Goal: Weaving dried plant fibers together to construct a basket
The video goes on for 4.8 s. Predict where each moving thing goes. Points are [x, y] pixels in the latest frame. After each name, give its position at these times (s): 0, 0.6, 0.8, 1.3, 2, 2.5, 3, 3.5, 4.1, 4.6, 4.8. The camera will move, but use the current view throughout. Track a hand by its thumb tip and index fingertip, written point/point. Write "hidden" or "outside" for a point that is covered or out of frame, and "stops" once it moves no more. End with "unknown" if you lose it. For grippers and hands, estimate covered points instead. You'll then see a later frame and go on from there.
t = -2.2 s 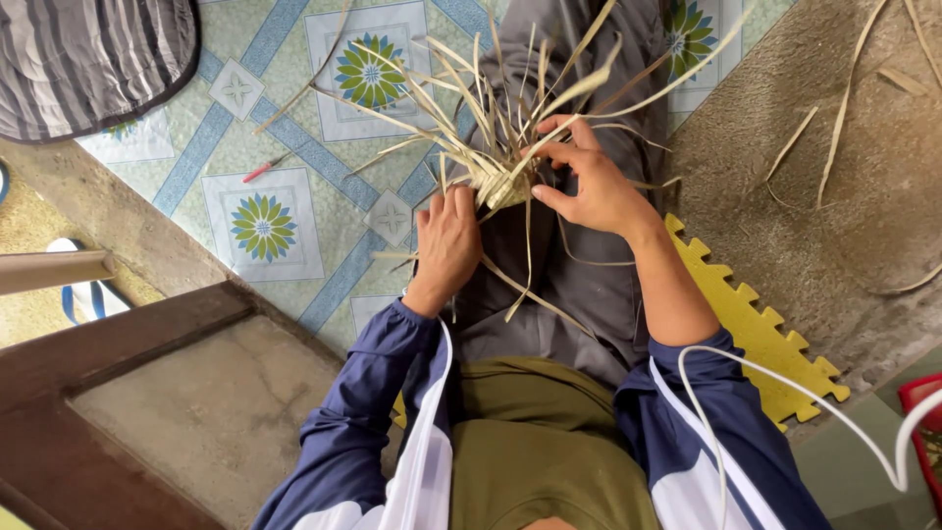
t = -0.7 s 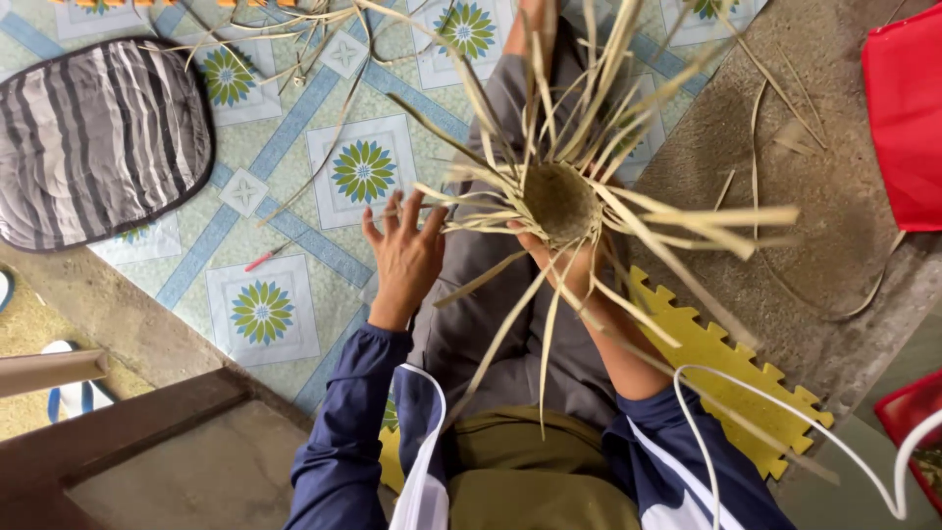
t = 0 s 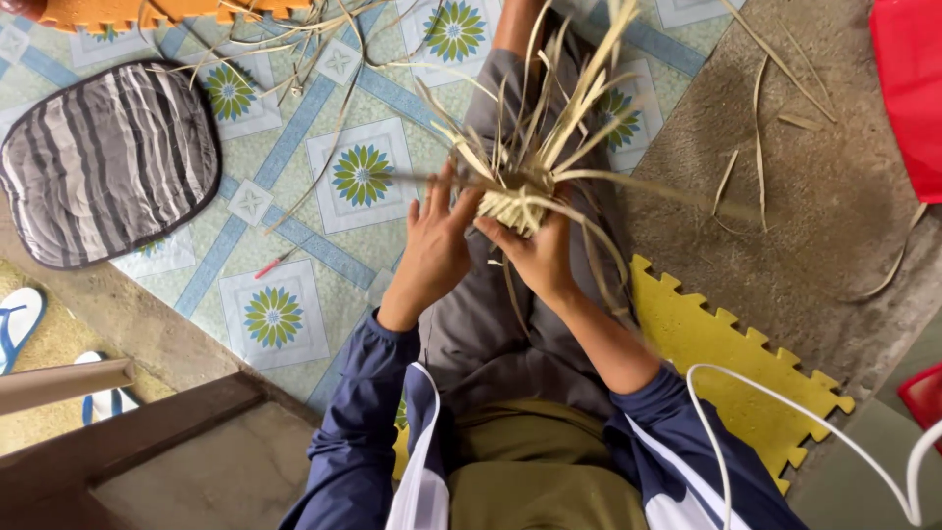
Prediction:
partly woven dried-fiber basket: [515, 199] [481, 219] [477, 224] [466, 228] [486, 228] stops
left hand: [447, 240]/[486, 179] [453, 224]/[454, 207] [453, 228]/[457, 211] [444, 235]/[444, 223] [476, 237]/[475, 229] [489, 240]/[483, 238] [492, 251]/[489, 247] [498, 242]/[495, 234] [504, 245]/[499, 239] stops
right hand: [472, 223]/[512, 178] [453, 238]/[502, 197] [441, 240]/[491, 200] [453, 236]/[481, 204] [457, 256]/[467, 223] [496, 253]/[502, 245] [505, 245]/[503, 235] [511, 238]/[509, 238] [509, 241]/[505, 238] stops

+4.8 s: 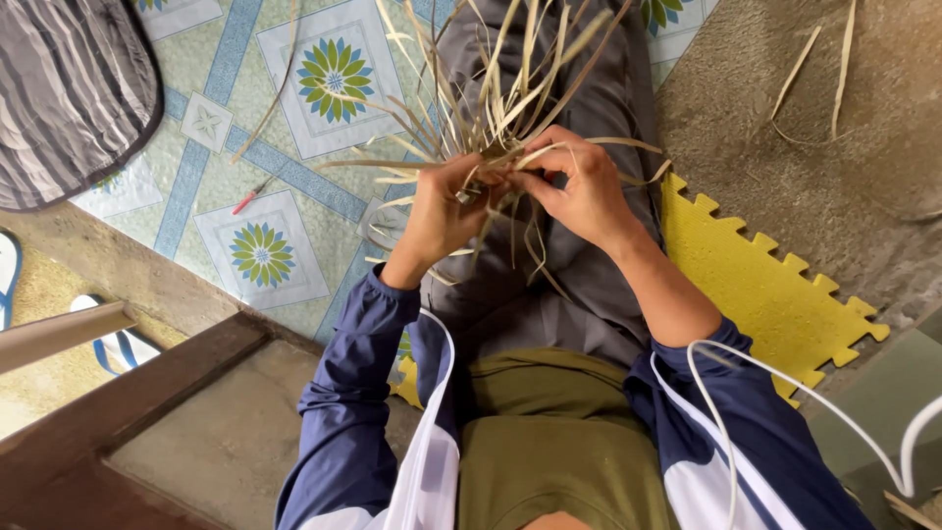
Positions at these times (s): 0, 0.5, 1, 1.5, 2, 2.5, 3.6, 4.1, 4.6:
left hand: [510, 186]/[503, 185] [504, 184]/[498, 188] [498, 184]/[494, 188] [504, 184]/[502, 187] [499, 195]/[505, 176] [514, 180]/[509, 183] [512, 180]/[495, 169] [509, 182]/[493, 164] [512, 180]/[494, 160]
right hand: [515, 174]/[509, 168] [509, 168]/[515, 163] [506, 198]/[507, 193] [509, 171]/[520, 172] [513, 194]/[520, 182] [506, 185]/[517, 176] [522, 201]/[519, 190] [519, 179]/[523, 189] [507, 158]/[517, 159]

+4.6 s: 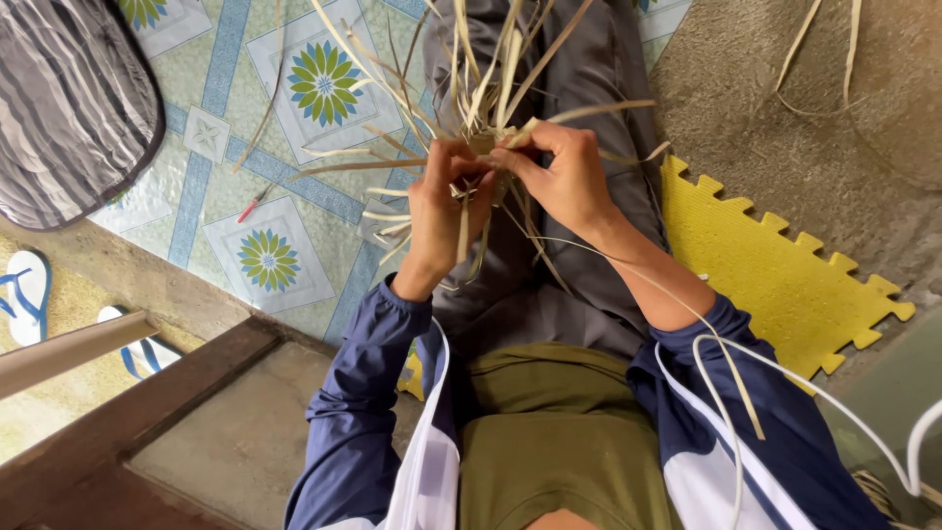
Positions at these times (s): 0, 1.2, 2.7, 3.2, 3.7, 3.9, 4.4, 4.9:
partly woven dried-fiber basket: [489, 152] [486, 157] [487, 165] [480, 164] [473, 162] [471, 159] [496, 169] [502, 182]
left hand: [495, 176]/[474, 157] [491, 185]/[486, 192] [487, 178]/[475, 169] [482, 177]/[449, 164] [485, 190]/[467, 185] [491, 177]/[456, 163] [512, 200]/[480, 181] [508, 196]/[507, 184]
right hand: [488, 154]/[499, 154] [510, 184]/[509, 170] [496, 206]/[491, 192] [495, 201]/[488, 186] [492, 172]/[485, 170] [489, 165]/[487, 161] [523, 186]/[516, 186] [519, 188]/[520, 186]

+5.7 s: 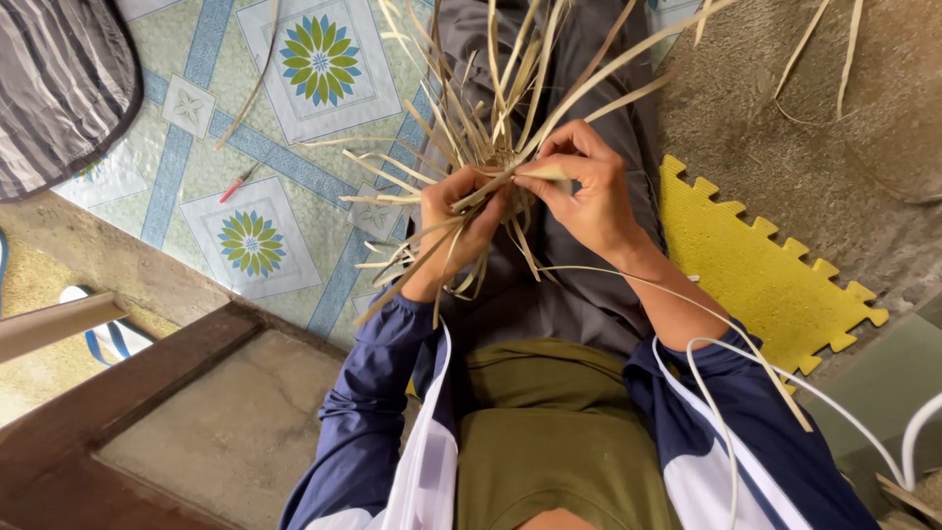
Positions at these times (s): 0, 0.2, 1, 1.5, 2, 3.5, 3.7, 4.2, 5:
partly woven dried-fiber basket: [502, 169] [501, 176] [489, 176] [488, 164] [489, 164] [487, 155] [484, 155] [489, 153] [488, 164]
left hand: [513, 187]/[509, 192] [508, 184]/[501, 187] [494, 183]/[468, 176] [497, 174]/[468, 158] [502, 169]/[473, 155] [505, 167]/[499, 149] [498, 167]/[498, 148] [492, 172]/[497, 153] [492, 170]/[468, 143]
right hand: [516, 174]/[522, 170] [511, 194]/[509, 195] [506, 199]/[494, 194] [519, 160]/[518, 150] [510, 199]/[513, 207] [502, 160]/[508, 163] [507, 162]/[500, 158] [498, 141]/[502, 137] [503, 210]/[501, 185]

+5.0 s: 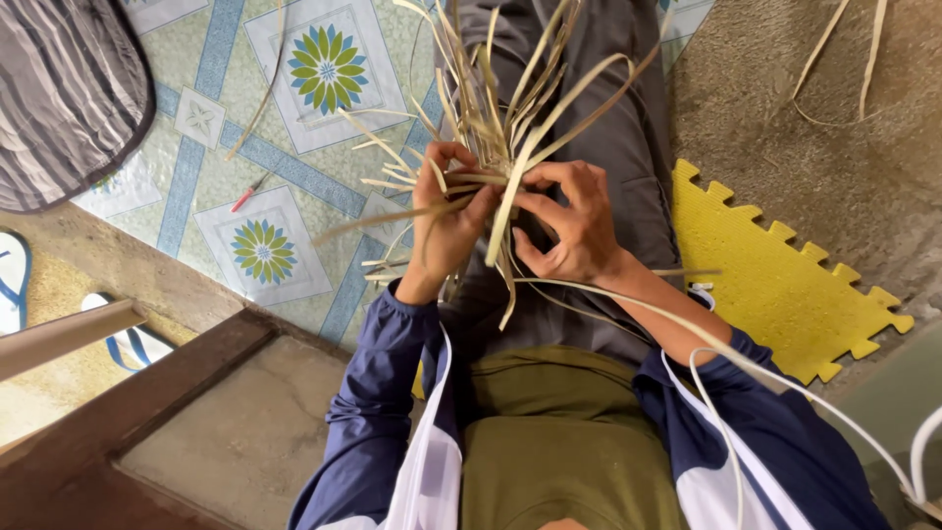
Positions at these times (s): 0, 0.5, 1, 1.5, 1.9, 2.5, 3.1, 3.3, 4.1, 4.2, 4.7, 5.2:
partly woven dried-fiber basket: [495, 180] [503, 185] [513, 167] [485, 166] [483, 168] [487, 175] [496, 169] [497, 171] [501, 165] [501, 165] [494, 178] [492, 175]
left hand: [499, 185]/[474, 160] [507, 192]/[474, 178] [530, 170]/[491, 143] [503, 175]/[467, 151] [500, 185]/[459, 165] [502, 180]/[490, 176] [510, 182]/[504, 169] [506, 190]/[505, 182] [505, 182]/[504, 190] [498, 178]/[499, 187] [501, 178]/[483, 178] [498, 179]/[465, 174]
right hand: [511, 225]/[508, 200] [516, 166]/[519, 171] [522, 198]/[525, 189] [511, 200]/[503, 186] [511, 185]/[504, 162] [510, 183]/[509, 184] [522, 176]/[507, 176] [517, 174]/[507, 159] [508, 158]/[502, 163] [506, 162]/[503, 162] [514, 201]/[504, 198] [503, 197]/[502, 182]

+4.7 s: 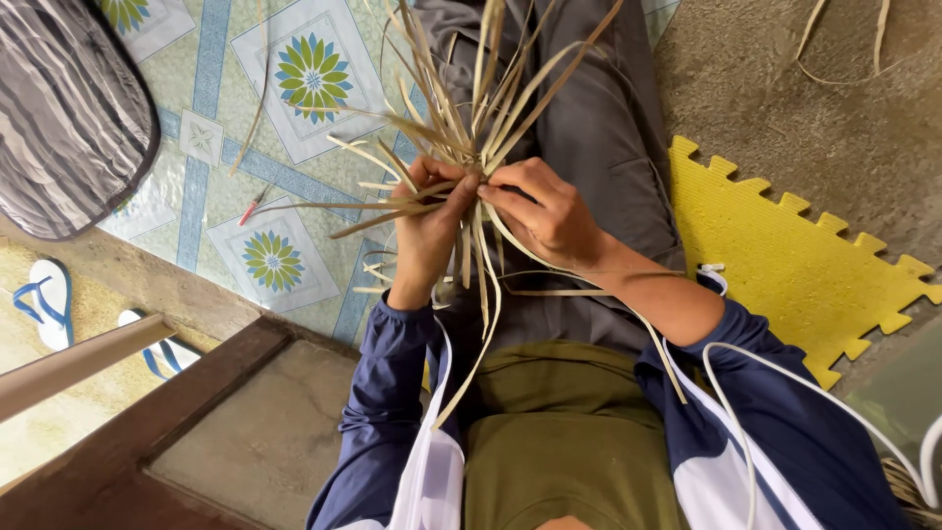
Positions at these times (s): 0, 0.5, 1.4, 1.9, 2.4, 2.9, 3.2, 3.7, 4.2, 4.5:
partly woven dried-fiber basket: [469, 177] [468, 174] [475, 168] [472, 196] [462, 191] [465, 191] [466, 185] [470, 183] stops
left hand: [477, 176]/[460, 177] [474, 177]/[440, 176] [478, 171]/[441, 147] [488, 201]/[455, 174] [475, 195]/[463, 184] [484, 197]/[477, 180] [476, 195]/[475, 182] [482, 185]/[466, 173] [485, 191]/[472, 167] [484, 189]/[455, 162]
right hand: [491, 199]/[481, 197] [483, 195]/[478, 180] [507, 149]/[505, 132] [491, 208]/[491, 189] [488, 211]/[476, 211] [487, 195]/[481, 191] [488, 177]/[483, 168] [495, 205]/[490, 197] [493, 184]/[488, 180] [490, 176]/[499, 148]

